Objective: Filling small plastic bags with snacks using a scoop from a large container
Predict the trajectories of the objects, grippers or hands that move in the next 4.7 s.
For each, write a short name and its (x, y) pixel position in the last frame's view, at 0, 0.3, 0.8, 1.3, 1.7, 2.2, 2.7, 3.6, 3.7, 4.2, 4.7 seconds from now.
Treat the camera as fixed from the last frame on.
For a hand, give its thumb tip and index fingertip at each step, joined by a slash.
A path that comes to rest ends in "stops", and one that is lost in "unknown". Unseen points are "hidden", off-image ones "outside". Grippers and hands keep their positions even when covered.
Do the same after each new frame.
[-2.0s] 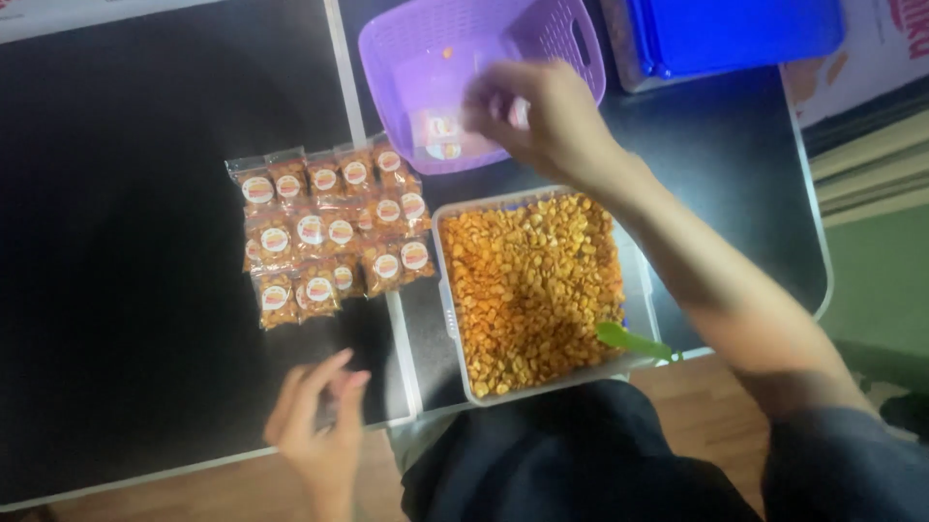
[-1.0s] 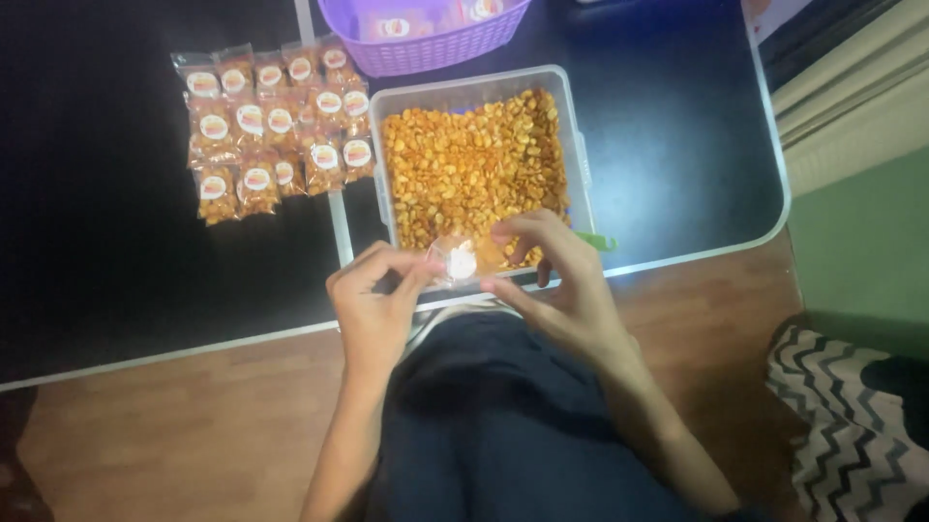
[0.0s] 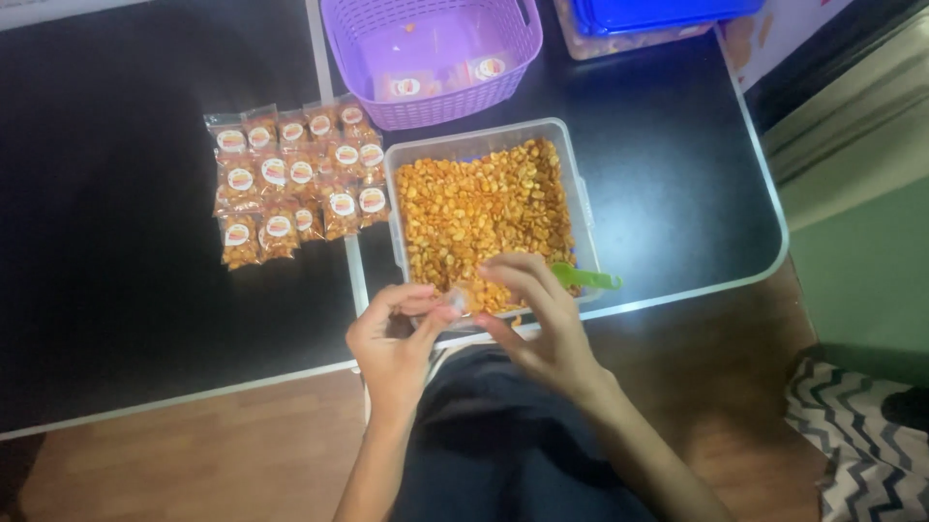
small clear zip bag with round label: (467, 299) (467, 295) (463, 311) (458, 307) (458, 321) (450, 321) (460, 334) (468, 309) (469, 308) (453, 332) (413, 305)
left hand: (462, 306)/(434, 290) (469, 309)/(443, 282) (484, 316)/(464, 288) (482, 323)/(464, 282) (485, 345)/(481, 291) (480, 330)/(474, 290) (484, 342)/(489, 296) (447, 309)/(432, 322) (464, 328)/(426, 313) (489, 359)/(488, 305) (447, 324)/(433, 288)
right hand: (478, 314)/(477, 270) (493, 311)/(473, 306) (481, 311)/(482, 323) (476, 317)/(479, 328) (480, 335)/(493, 340) (483, 343)/(466, 320) (486, 361)/(471, 336) (498, 366)/(487, 328) (498, 351)/(488, 326) (482, 360)/(475, 353) (593, 275)/(611, 247)

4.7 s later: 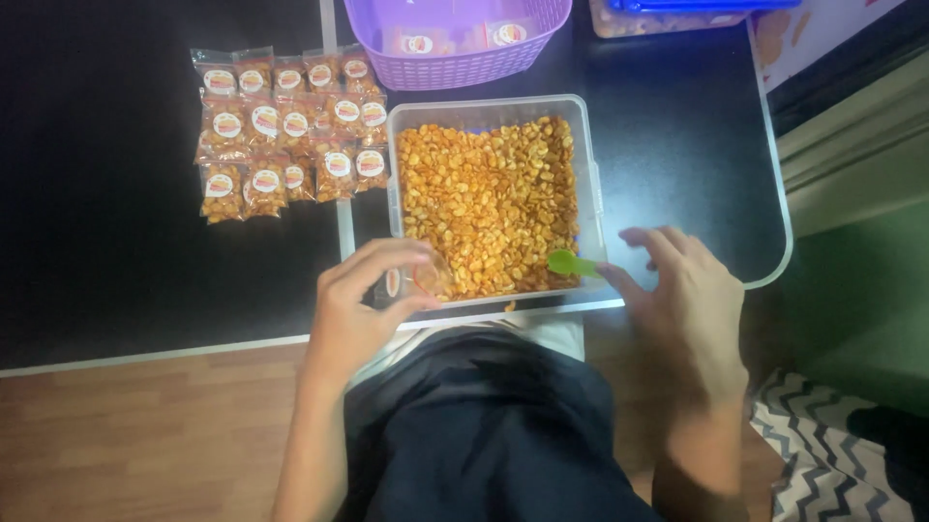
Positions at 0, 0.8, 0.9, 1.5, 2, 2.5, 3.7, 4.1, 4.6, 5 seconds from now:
small clear zip bag with round label: (411, 281) (415, 277) (414, 278) (422, 279) (416, 274) (420, 277) (430, 247) (435, 220) (445, 224) (440, 242)
green plastic scoop: (582, 267) (536, 223) (520, 223) (523, 252) (533, 258) (522, 258) (509, 249) (535, 191) (526, 202) (510, 211)
left hand: (445, 305)/(433, 265) (443, 297)/(436, 260) (442, 297)/(433, 261) (454, 294)/(449, 256) (445, 290)/(440, 252) (446, 291)/(444, 257) (455, 257)/(447, 224) (475, 234)/(458, 186) (488, 246)/(474, 192) (482, 257)/(465, 209)
right hand: (600, 268)/(623, 241) (573, 225)/(571, 228) (559, 221)/(547, 217) (551, 245)/(534, 239) (558, 250)/(538, 246) (538, 257)/(535, 254) (519, 241)/(527, 251) (556, 186)/(555, 191) (528, 208)/(535, 206) (508, 217)/(523, 213)

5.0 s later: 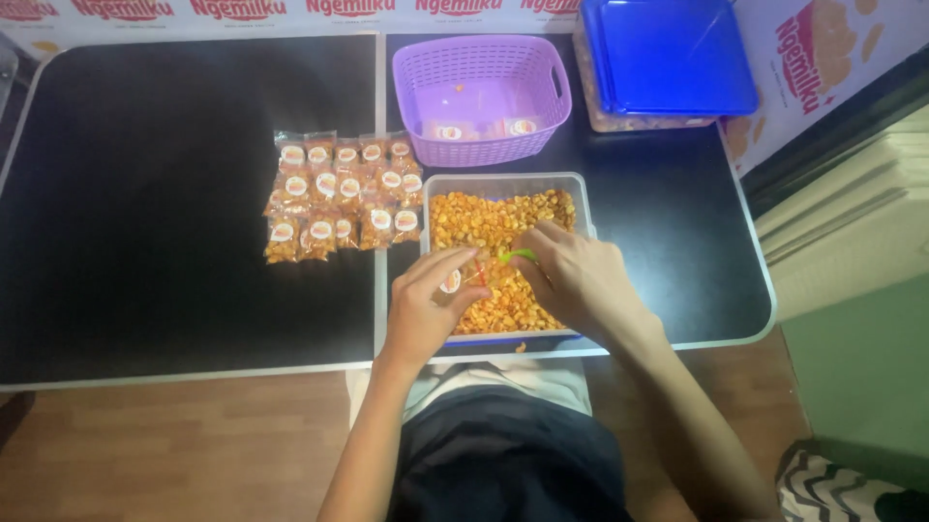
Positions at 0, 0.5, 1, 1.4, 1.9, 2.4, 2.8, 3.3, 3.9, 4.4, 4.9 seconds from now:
small clear zip bag with round label: (459, 278) (478, 268) (474, 269) (468, 281) (455, 300) (469, 299) (466, 299) (447, 282) (451, 264) (452, 267) (447, 273)
green plastic scoop: (517, 255) (518, 253) (514, 255) (507, 266) (492, 285) (515, 287) (506, 288) (532, 245) (537, 263) (524, 272) (518, 270)
left hand: (493, 293)/(480, 253) (517, 283)/(512, 241) (510, 287)/(511, 245) (506, 297)/(505, 255) (493, 308)/(488, 268) (507, 314)/(503, 272) (504, 312)/(501, 275) (483, 289)/(470, 257) (487, 267)/(473, 237) (479, 274)/(466, 246) (476, 277)/(462, 249)
right hand: (515, 260)/(527, 259) (532, 255)/(535, 265) (537, 254)/(527, 267) (527, 263)/(524, 275) (511, 279)/(507, 285) (535, 287)/(532, 301) (528, 289)/(522, 296) (547, 252)/(544, 249) (553, 265)/(551, 262) (541, 276)/(532, 268) (536, 275)/(527, 265)

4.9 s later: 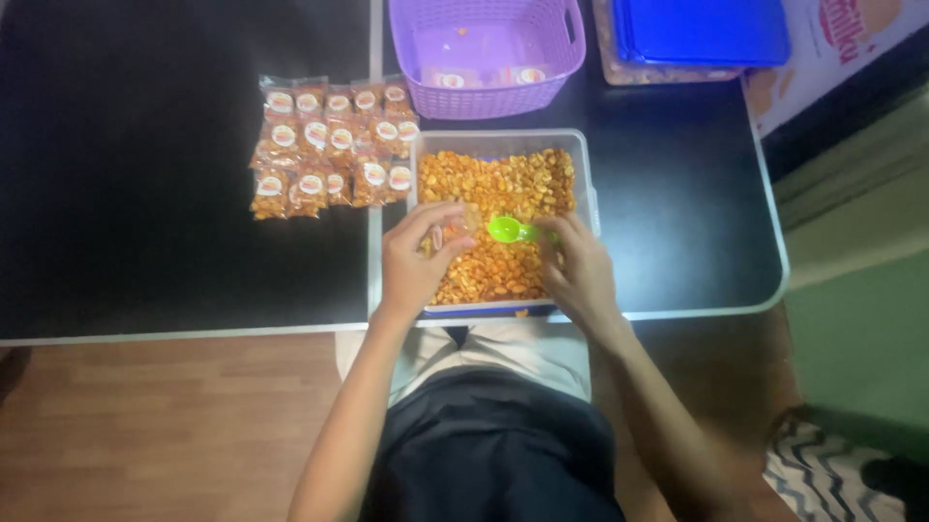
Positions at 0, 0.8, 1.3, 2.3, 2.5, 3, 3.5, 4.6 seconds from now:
small clear zip bag with round label: (447, 233) (453, 216) (452, 221) (469, 237) (483, 240) (485, 243) (480, 248) (473, 240)
green plastic scoop: (523, 232) (503, 243) (541, 210) (513, 217) (518, 222) (532, 195) (495, 223) (509, 214)
left hand: (478, 239)/(464, 207) (480, 222)/(472, 188) (483, 229)/(469, 188) (498, 235)/(501, 202) (477, 227)/(501, 209) (468, 221)/(501, 222) (469, 219)/(502, 208) (507, 249)/(504, 209)
right hand: (541, 238)/(533, 227) (499, 254)/(504, 244) (555, 219)/(546, 202) (524, 212)/(520, 230) (526, 224)/(517, 222) (536, 184)/(516, 197) (497, 219)/(485, 238) (509, 210)/(504, 216)

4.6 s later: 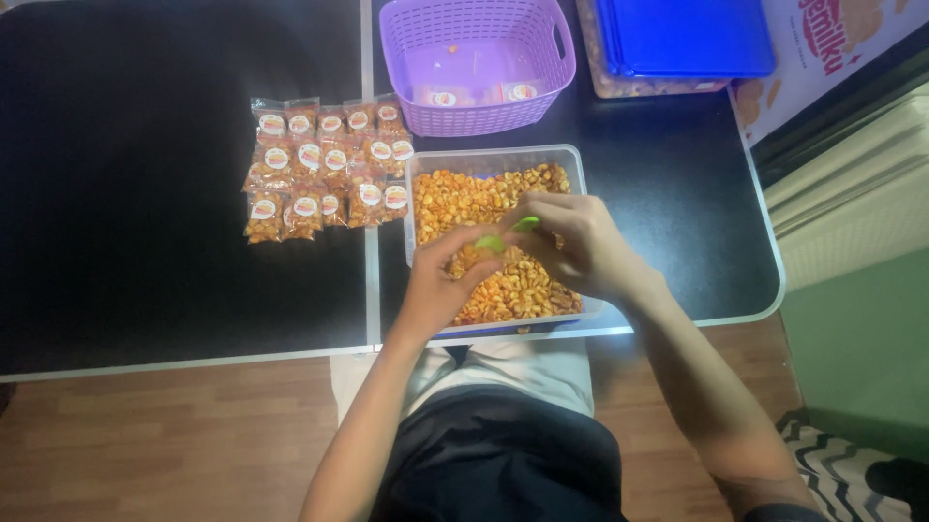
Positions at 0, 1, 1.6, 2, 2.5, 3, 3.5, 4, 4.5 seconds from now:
small clear zip bag with round label: (470, 260) (471, 251) (437, 238) (438, 248) (433, 245) (465, 251) (467, 249) (460, 247) (449, 249)
green plastic scoop: (507, 235) (550, 210) (516, 233) (501, 242) (513, 227) (536, 203) (522, 211) (562, 192) (505, 236)
left hand: (505, 268)/(500, 228) (506, 258)/(488, 202) (467, 228)/(422, 186) (475, 234)/(456, 219) (465, 228)/(444, 213) (507, 249)/(485, 232) (504, 249)/(482, 235) (505, 247)/(477, 213) (481, 233)/(465, 214)
right hand: (507, 231)/(502, 237) (555, 206)/(544, 204) (502, 262)/(517, 269) (501, 243)/(490, 248) (517, 213)/(509, 215) (547, 187)/(537, 185) (528, 203)/(518, 197) (577, 181)/(564, 180) (507, 236)/(502, 240)

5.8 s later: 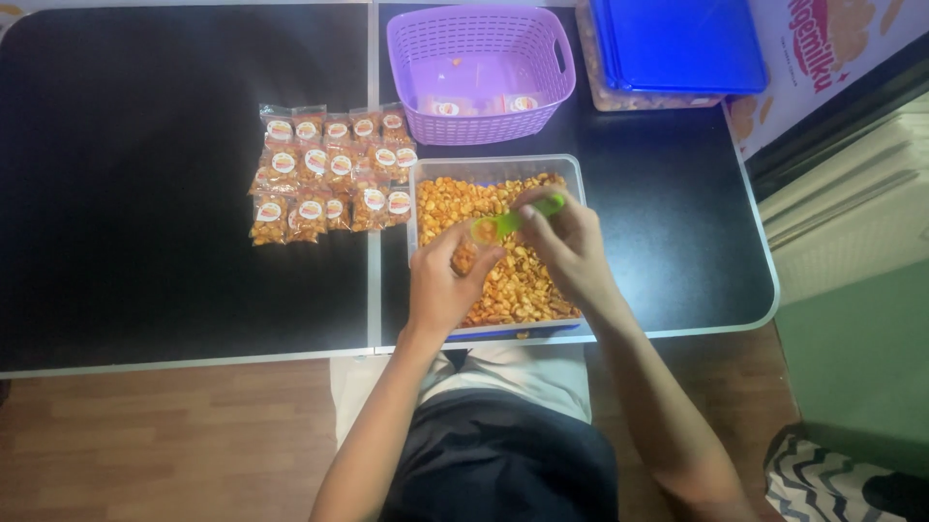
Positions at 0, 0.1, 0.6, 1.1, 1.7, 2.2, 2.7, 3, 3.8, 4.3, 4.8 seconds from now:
small clear zip bag with round label: (469, 251) (468, 252) (472, 251) (473, 253) (480, 255) (473, 254) (478, 262) (483, 264) (471, 248) (470, 247) (481, 245)
green plastic scoop: (518, 218) (507, 226) (523, 223) (526, 221) (535, 223) (517, 233) (521, 237) (532, 237) (544, 253) (530, 261) (565, 203)
left hand: (505, 248)/(484, 226) (509, 253)/(485, 220) (503, 254)/(489, 197) (505, 262)/(491, 214) (505, 260)/(506, 215) (506, 257)/(504, 219) (511, 262)/(511, 232) (511, 268)/(517, 242) (492, 242)/(499, 221) (489, 239)/(496, 220) (502, 247)/(505, 228)
right hand: (519, 213)/(508, 205) (507, 222)/(490, 220) (529, 222)/(511, 228) (534, 218)/(511, 220) (541, 222)/(523, 223) (532, 232)/(504, 242) (528, 234)/(509, 239) (539, 230)/(518, 240) (545, 252)/(535, 250) (532, 241)/(529, 254) (583, 188)/(569, 187)

